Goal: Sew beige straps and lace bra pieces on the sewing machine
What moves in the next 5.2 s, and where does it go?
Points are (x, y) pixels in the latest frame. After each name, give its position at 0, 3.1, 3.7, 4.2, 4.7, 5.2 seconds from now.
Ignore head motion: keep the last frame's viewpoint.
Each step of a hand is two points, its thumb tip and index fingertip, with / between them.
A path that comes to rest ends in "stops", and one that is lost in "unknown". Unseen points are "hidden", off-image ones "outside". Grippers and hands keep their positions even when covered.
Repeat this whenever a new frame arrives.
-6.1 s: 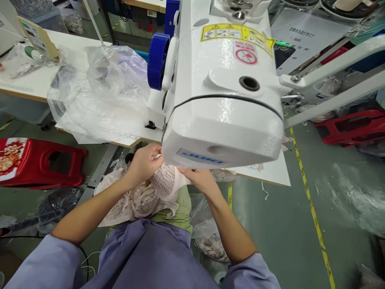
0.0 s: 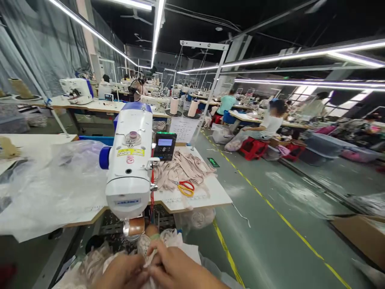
beige lace bra: (147, 265) (154, 235) (141, 260) (145, 264) (150, 268) (141, 266)
left hand: (148, 272)/(137, 282) (120, 225)/(123, 219) (139, 246)/(136, 253) unknown
right hand: (153, 275)/(144, 262) (172, 218)/(168, 218) (137, 275)/(142, 276) unknown

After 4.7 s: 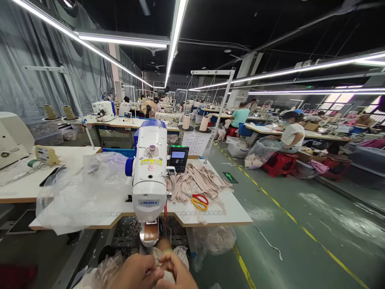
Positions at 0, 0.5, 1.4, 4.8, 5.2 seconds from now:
beige lace bra: (164, 273) (156, 265) (151, 245) (171, 248) hidden
beige lace bra: hidden hidden hidden outside (156, 278)
left hand: (157, 267)/(145, 276) (147, 240)/(143, 246) (141, 224)/(144, 221) outside (152, 249)/(146, 258)
right hand: outside/(154, 268) (155, 244)/(159, 251) (155, 228)/(155, 221) outside/(163, 255) (163, 248)/(167, 259)

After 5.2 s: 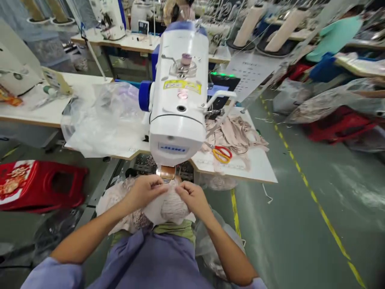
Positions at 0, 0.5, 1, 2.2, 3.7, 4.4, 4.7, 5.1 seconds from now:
beige lace bra: (167, 206) (168, 189) (167, 189) (178, 224) (169, 183) (167, 184) (174, 185) (179, 206)
left hand: (165, 186)/(159, 191) (160, 167)/(159, 168) (155, 167)/(154, 169) (181, 226)/(179, 214) unknown
right hand: (176, 186)/(178, 194) (174, 170)/(179, 177) (175, 186)/(167, 176) (179, 219)/(175, 224) (175, 168)/(174, 168) (191, 179)/(178, 178) (193, 176)/(187, 174) (174, 205)/(174, 209)

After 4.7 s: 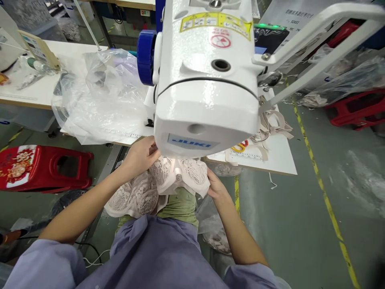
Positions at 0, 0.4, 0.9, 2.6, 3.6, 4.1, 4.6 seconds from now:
beige lace bra: (180, 176) (187, 203) (172, 177) (181, 180) (188, 180) stops
beige lace bra: hidden hidden hidden hidden (132, 194) (149, 195) (182, 196)
left hand: (158, 151)/(158, 148) (190, 218)/(195, 192) (162, 156)/(161, 160) unknown
right hand: (203, 167)/(195, 164) (183, 204)/(181, 206) (177, 163)/(180, 171) (209, 176)/(207, 181) (153, 207)/(151, 194) unknown

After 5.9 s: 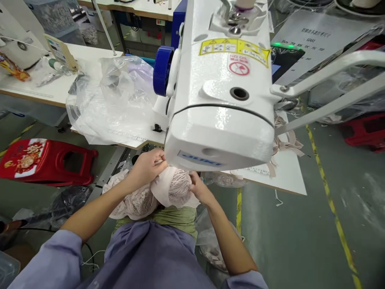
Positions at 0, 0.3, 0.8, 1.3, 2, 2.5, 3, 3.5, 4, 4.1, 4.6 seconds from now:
beige lace bra: (174, 187) (178, 190) (187, 196) (178, 221) (180, 186) (177, 180) (177, 180) (178, 181) (191, 185) (196, 191) (178, 191)
left hand: (167, 162)/(165, 163) (163, 162)/(161, 164) (162, 167)/(163, 164) (185, 221)/(178, 212) unknown
right hand: (187, 183)/(180, 168) (191, 204)/(182, 196) (210, 207)/(201, 206) (189, 219)/(182, 218) (185, 177)/(188, 182) (186, 170)/(187, 157) (187, 169)/(187, 158) (197, 182)/(190, 177) (219, 180)/(216, 177) (215, 190)/(213, 189) (182, 176)/(190, 188)

